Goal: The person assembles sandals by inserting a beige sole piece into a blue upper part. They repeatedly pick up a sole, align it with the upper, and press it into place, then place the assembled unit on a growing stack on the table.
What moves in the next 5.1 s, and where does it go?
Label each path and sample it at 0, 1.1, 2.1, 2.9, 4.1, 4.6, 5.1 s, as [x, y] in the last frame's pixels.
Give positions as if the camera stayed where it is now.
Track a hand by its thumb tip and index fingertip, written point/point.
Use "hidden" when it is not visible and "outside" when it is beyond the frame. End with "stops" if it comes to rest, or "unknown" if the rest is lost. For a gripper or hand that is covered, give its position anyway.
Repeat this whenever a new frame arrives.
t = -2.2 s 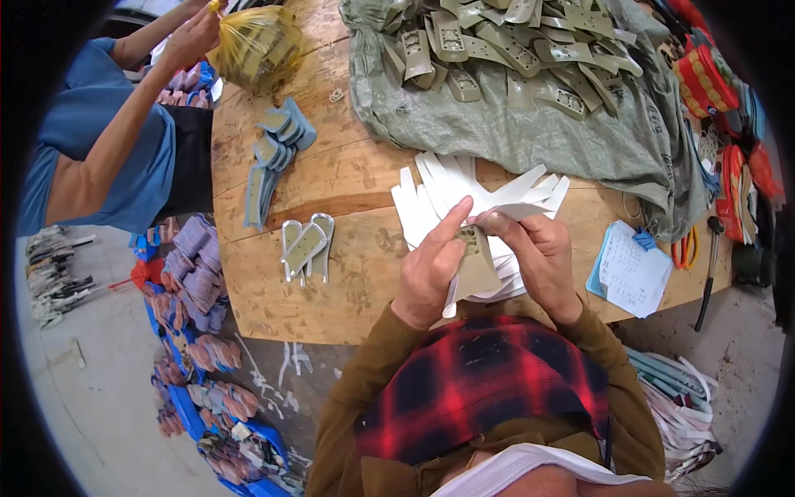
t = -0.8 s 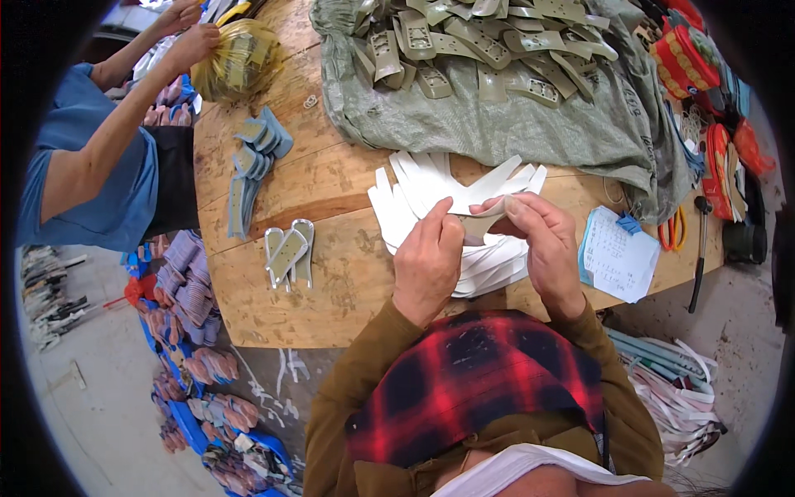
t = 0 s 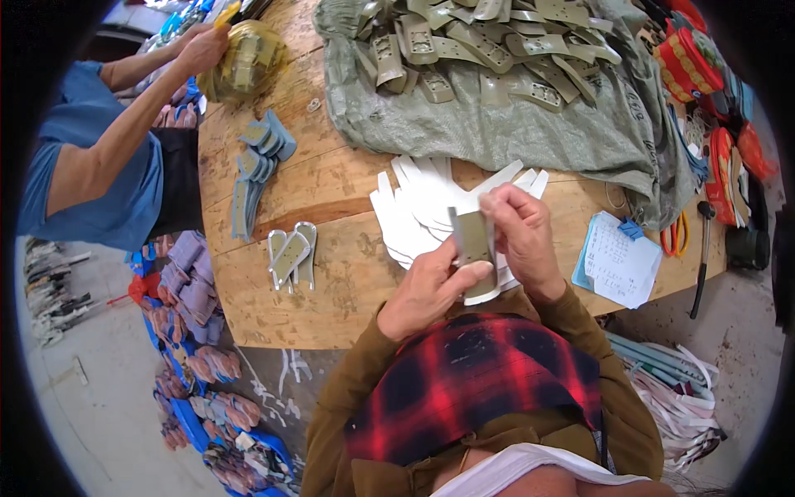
beige perforated plastic insert: [475, 252] [475, 249] [494, 252] [477, 244] [300, 204] stops
white V-shaped cover strip: [477, 263] [476, 235] [479, 247] [467, 233] [296, 198] stops
white V-shaped cover strip: [460, 199] [460, 199] [460, 199] [460, 199] [454, 209] [425, 211] [446, 216]
left hand: [480, 260]/[479, 248] [446, 226]/[452, 223] [482, 256]/[488, 262] [476, 249]/[491, 262] [336, 243]/[316, 221] [447, 215]/[460, 206] [427, 206]/[453, 197]
right hand: [486, 198]/[486, 217] [483, 237]/[486, 224] [501, 199]/[496, 222] [473, 200]/[468, 199] [471, 228]/[469, 211] [463, 231]/[461, 217] [507, 75]/[524, 59]

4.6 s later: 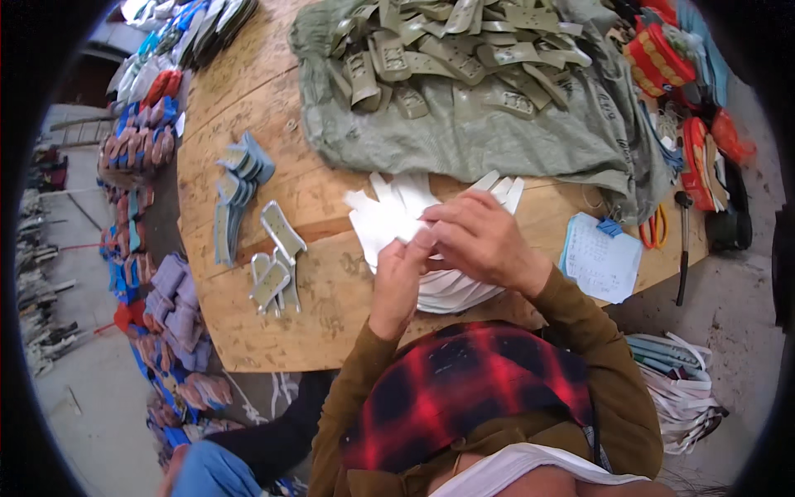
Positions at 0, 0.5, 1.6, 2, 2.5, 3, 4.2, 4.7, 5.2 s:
beige perforated plastic insert: [453, 60] [453, 60] [539, 197] [466, 206] [446, 219] [453, 220] [449, 261] [444, 253] [437, 236]
white V-shaped cover strip: [404, 229] [424, 231] [426, 239] [421, 242] [412, 238] [411, 237] [416, 247] [413, 246] [418, 237]
left hand: [425, 231]/[437, 220] [405, 224]/[429, 212] [407, 226]/[431, 204] [406, 229]/[430, 206] [408, 229]/[434, 207] [408, 229]/[436, 207] [424, 248]/[423, 239] [413, 253]/[424, 235] [408, 250]/[427, 229]
right hand: [442, 245]/[439, 232] [476, 86]/[491, 69] [542, 206]/[519, 190] [466, 227]/[463, 195] [453, 239]/[442, 209] [453, 238]/[440, 209] [462, 268]/[454, 249] [456, 263]/[451, 246] [453, 255]/[449, 237]

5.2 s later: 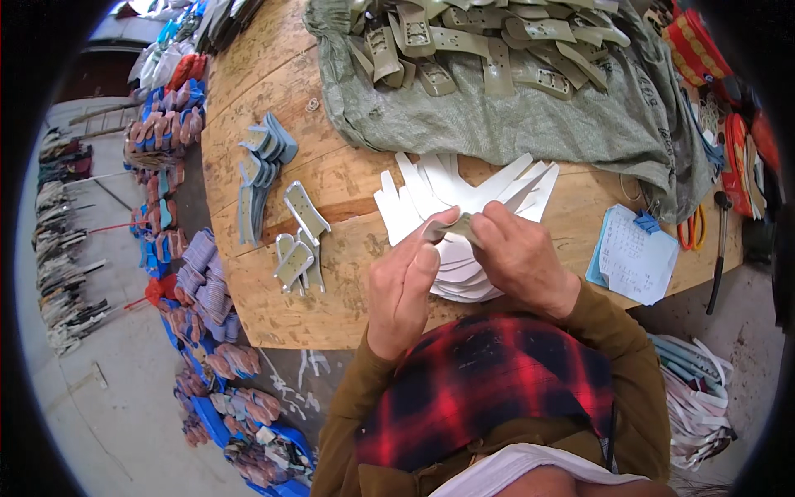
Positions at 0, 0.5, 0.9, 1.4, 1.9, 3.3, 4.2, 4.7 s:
beige perforated plastic insert: [457, 227] [462, 245] [469, 234] [440, 277] [446, 271] [466, 228] [482, 229] [507, 309]
white V-shaped cover strip: [437, 229] [446, 296] [448, 220] [454, 229] [457, 231] [482, 208] [490, 235] [501, 322]
left hand: [426, 242]/[449, 217] [448, 198]/[449, 212] [459, 245]/[458, 243] [441, 256]/[432, 243] [443, 260]/[435, 257] [479, 238]/[479, 216] [420, 210]/[436, 188] [486, 310]/[474, 307]
right hand: [478, 244]/[474, 226] [461, 278]/[449, 244] [473, 270]/[464, 235] [479, 235]/[460, 226] [474, 228]/[462, 225] [491, 226]/[478, 222] [492, 224]/[501, 232] [493, 295]/[490, 280]

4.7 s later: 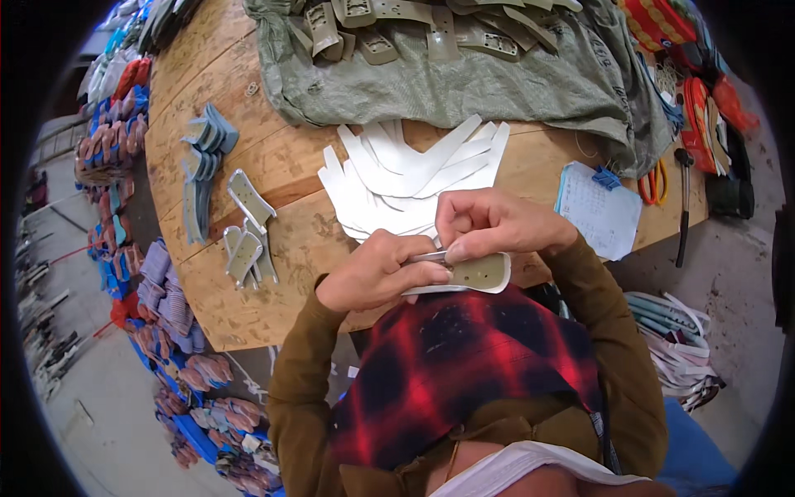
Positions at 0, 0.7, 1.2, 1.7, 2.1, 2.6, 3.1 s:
beige perforated plastic insert: [470, 272] [453, 221] [425, 184] [430, 220] [424, 221] [417, 220] [232, 234]
white V-shaped cover strip: [466, 287] [434, 212] [424, 159] [416, 206] [410, 207] [410, 207] [225, 231]
left hand: [447, 276]/[434, 274] [432, 235]/[433, 241] [401, 195]/[429, 200] [423, 218]/[453, 224] [425, 228]/[450, 224] [346, 214]/[434, 219] [263, 252]/[226, 243]
right hand: [453, 258]/[448, 243] [450, 177]/[449, 188] [425, 178]/[408, 141] [414, 180]/[419, 185] [425, 177]/[411, 180] [423, 198]/[410, 155] [472, 172]/[452, 168]

